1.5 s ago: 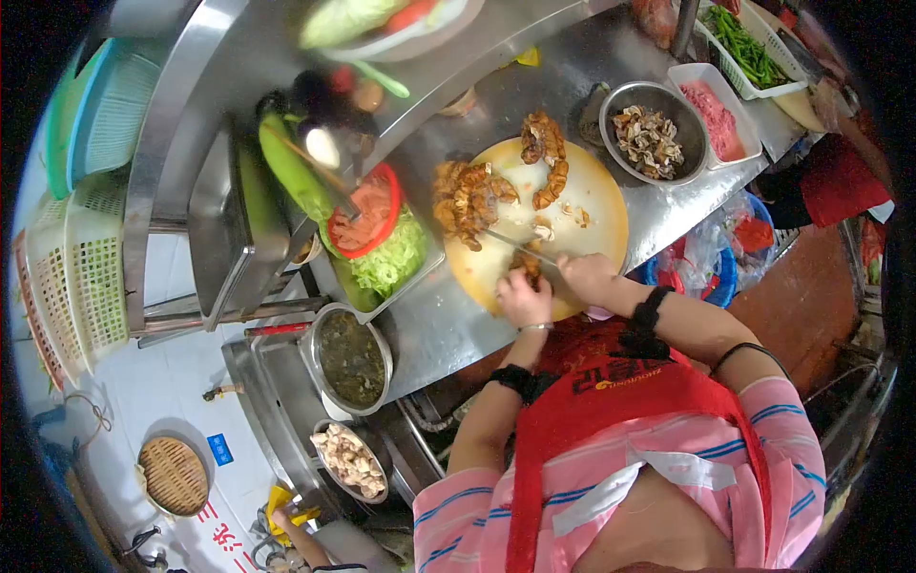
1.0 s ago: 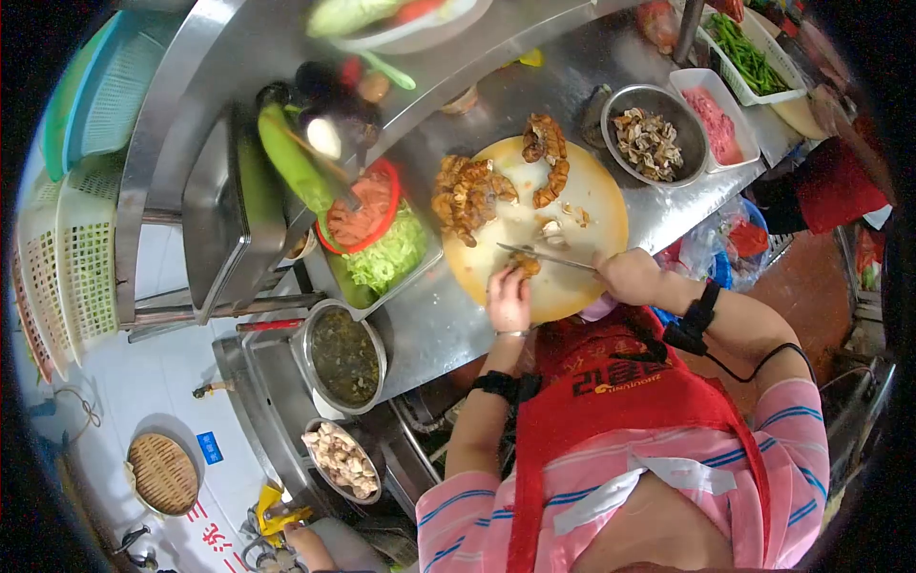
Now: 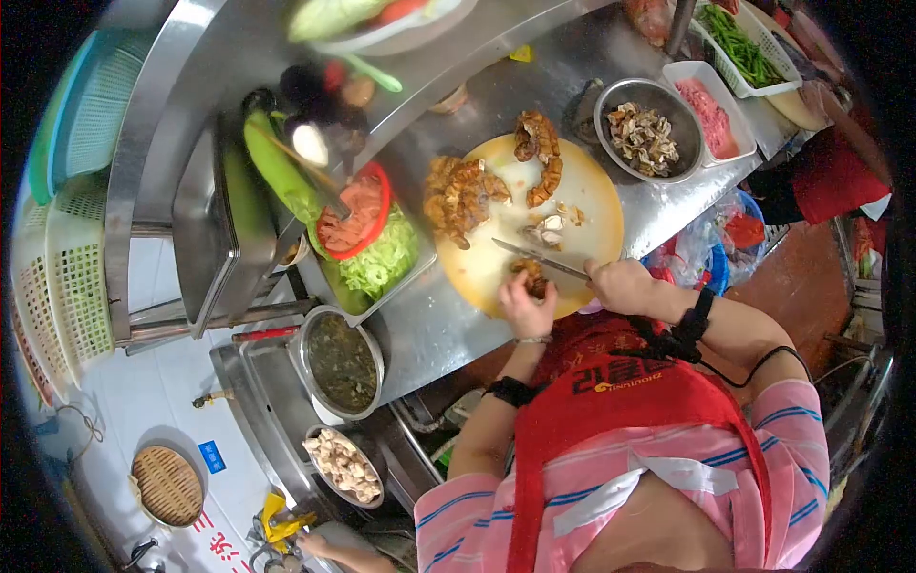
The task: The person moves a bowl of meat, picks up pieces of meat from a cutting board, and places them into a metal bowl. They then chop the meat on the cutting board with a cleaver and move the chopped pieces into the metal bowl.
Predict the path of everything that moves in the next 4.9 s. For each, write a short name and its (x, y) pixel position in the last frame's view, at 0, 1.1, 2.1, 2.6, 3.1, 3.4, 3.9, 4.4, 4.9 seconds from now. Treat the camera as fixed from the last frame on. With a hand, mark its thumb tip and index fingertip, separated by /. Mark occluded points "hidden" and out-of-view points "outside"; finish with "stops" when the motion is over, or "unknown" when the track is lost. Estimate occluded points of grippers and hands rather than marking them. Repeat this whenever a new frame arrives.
steel cleaver: (544, 259) (518, 258) (515, 257) (516, 264) (526, 265) (512, 270) (514, 277) (537, 274) (531, 269)
piece of browned meat: (531, 276) (524, 275) (530, 282) (511, 288) (509, 281) (508, 284) (501, 287) (519, 286) (510, 284)
left hand: (547, 285)/(523, 272) (529, 294)/(525, 283) (535, 295)/(522, 279) (507, 295)/(502, 281) (506, 293)/(494, 288) (503, 294)/(496, 288) (491, 290)/(483, 290) (516, 294)/(502, 292) (511, 290)/(499, 288)
right hand: (597, 298)/(600, 274) (582, 276)/(576, 262) (573, 283)/(570, 267) (579, 296)/(571, 276) (585, 291)/(584, 274) (567, 290)/(567, 277) (570, 295)/(565, 281) (593, 290)/(595, 280) (578, 290)/(578, 281)

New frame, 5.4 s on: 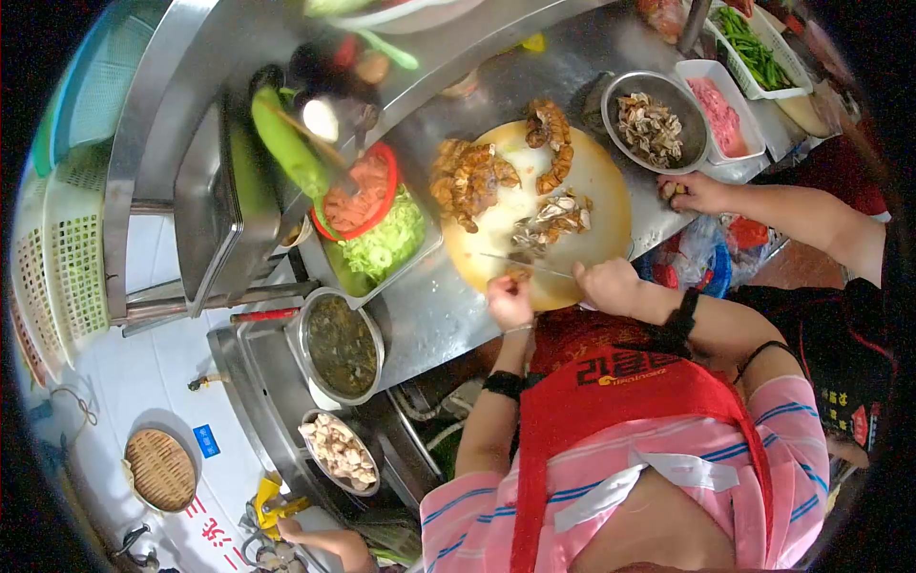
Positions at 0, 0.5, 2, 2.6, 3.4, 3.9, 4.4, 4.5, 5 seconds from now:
steel cleaver: (532, 266) (528, 264) (618, 200) (598, 242) (708, 120) (621, 192) (599, 212) (599, 211) (606, 215)
chopped meat pieces: (551, 222) (551, 222) (551, 222) (560, 211) (653, 118) stops
left hand: (520, 277)/(504, 279) (502, 281)/(495, 281) (558, 275)/(521, 247) (584, 220)/(558, 197) (624, 109)/(608, 95) (568, 228)/(545, 203) (577, 247)/(554, 218) (566, 242)/(544, 215) (559, 237)/(530, 211)
right hand: (585, 288)/(589, 277) (586, 283)/(584, 269) (638, 238)/(639, 228) (611, 278)/(604, 269) (725, 169)/(731, 161) (661, 229)/(660, 213) (644, 235)/(646, 226) (645, 235)/(646, 227) (638, 254)/(635, 241)

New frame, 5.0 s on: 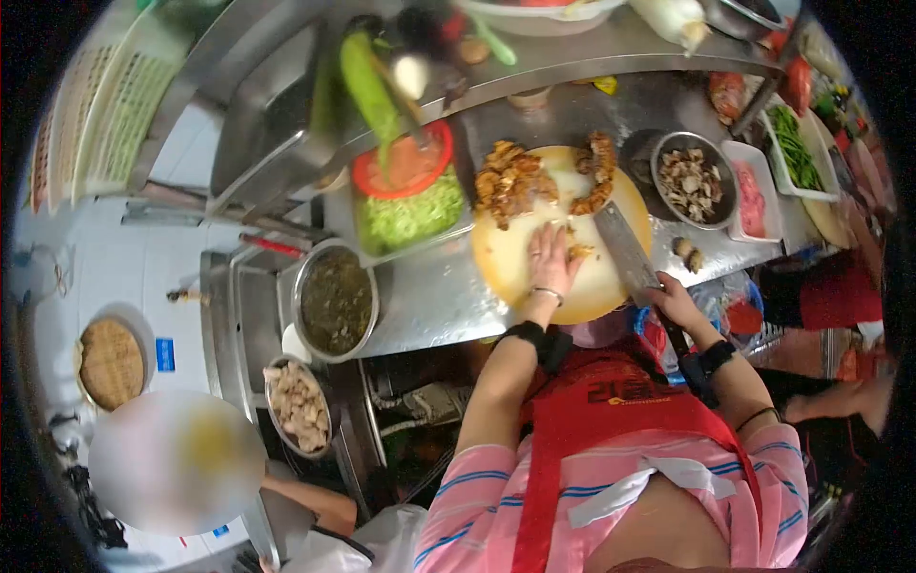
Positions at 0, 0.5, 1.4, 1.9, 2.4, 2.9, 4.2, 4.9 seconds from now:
steel cleaver: (627, 252) (628, 266) (774, 294) (605, 290) (616, 267) (617, 273) (601, 276) (588, 274)
ginger pieces: (688, 255) (688, 255) (690, 242) (499, 293) (529, 278) (556, 272) (466, 308) hidden
left hand: (580, 259)/(560, 228) (629, 244)/(609, 218) (689, 266)/(700, 252) (516, 293)/(505, 279) (540, 283)/(531, 264) (557, 288)/(551, 266) (456, 300)/(460, 287) (274, 386)/(274, 385)
right hand: (646, 294)/(645, 283) (631, 306)/(626, 297) (764, 336)/(763, 333) (639, 329)/(630, 310) (650, 317)/(648, 294) (640, 346)/(643, 306) (638, 340)/(635, 307) (629, 324)/(614, 292)

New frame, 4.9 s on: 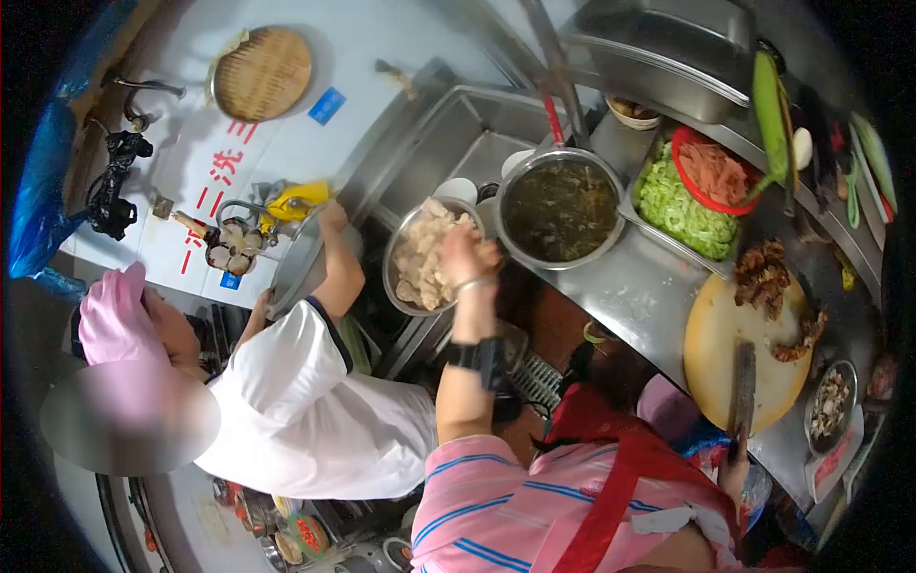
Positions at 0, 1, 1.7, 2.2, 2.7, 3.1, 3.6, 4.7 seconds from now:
steel cleaver: (743, 393) hidden hidden (737, 370) (764, 427) (760, 421) (736, 391) (787, 387)
ginger pieces: hidden hidden (382, 326) (552, 366) (754, 394) (748, 404) hidden (748, 380)
left hand: (464, 231)/(464, 230) (344, 226)/(342, 231) (361, 334)/(379, 330) (486, 262)/(483, 267) (738, 393)/(748, 378) (725, 401)/(740, 384) (683, 355)/(683, 352) (659, 347)/(660, 344)
right hand: (727, 453)/(745, 424) (333, 216)/(337, 217) (557, 311)/(562, 291) (710, 445)/(730, 415) (727, 488)/(746, 462) (720, 488)/(745, 462) (707, 452)/(728, 425) (735, 454)/(768, 431)

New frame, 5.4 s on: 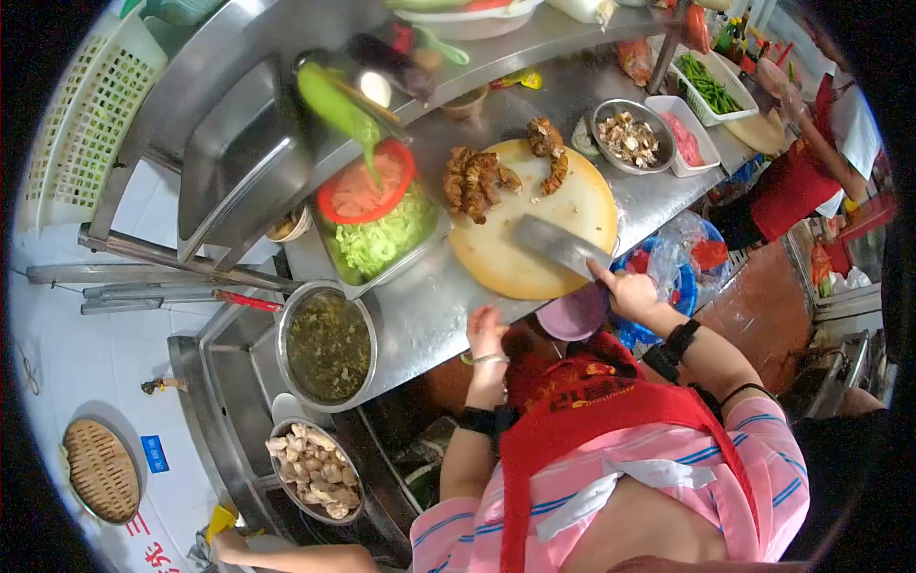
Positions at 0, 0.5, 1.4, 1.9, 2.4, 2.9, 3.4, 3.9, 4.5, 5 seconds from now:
steel cleaver: (561, 246) (575, 234) (545, 235) (567, 213) (544, 266) (587, 244) (590, 237) (579, 236) (582, 236) (580, 243)
ginger pieces: (551, 241) (551, 241) (551, 241) (551, 241) (551, 241) (546, 245) (563, 249) (564, 245) (563, 244) (571, 255)
left hand: (493, 311)/(488, 307) (521, 290)/(504, 279) (460, 340)/(458, 332) (450, 346)/(449, 342) (450, 343)/(449, 340) (528, 270)/(525, 251) (560, 258)/(564, 239) (557, 263)/(550, 249) (561, 262)/(554, 253) (563, 269)/(558, 252)
right hand: (615, 294)/(592, 260) (625, 292)/(609, 254) (612, 284)/(588, 251) (609, 283)/(593, 250) (601, 304)/(579, 279) (611, 318)/(610, 283) (617, 296)/(619, 275) (620, 266)/(619, 260) (624, 272)/(622, 262) (611, 284)/(608, 275)

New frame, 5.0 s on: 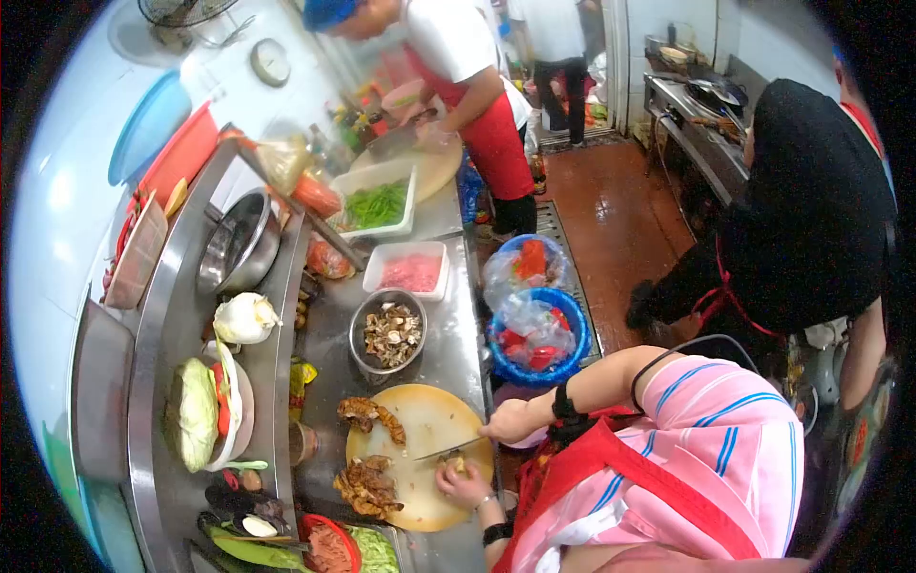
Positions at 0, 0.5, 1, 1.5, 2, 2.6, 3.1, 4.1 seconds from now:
steel cleaver: (449, 450) (450, 447) (448, 454) (435, 464) (444, 458) (428, 471) (441, 462) (433, 472)
ginger pieces: (454, 466) (439, 469) (427, 481) (417, 479) stops
right hand: (496, 438)/(488, 433) (497, 431)/(494, 429) (495, 434)/(478, 426) (484, 442)/(473, 438) (488, 436)/(480, 429) (479, 450)/(469, 446) (490, 444)/(479, 438) (476, 453)/(468, 446)

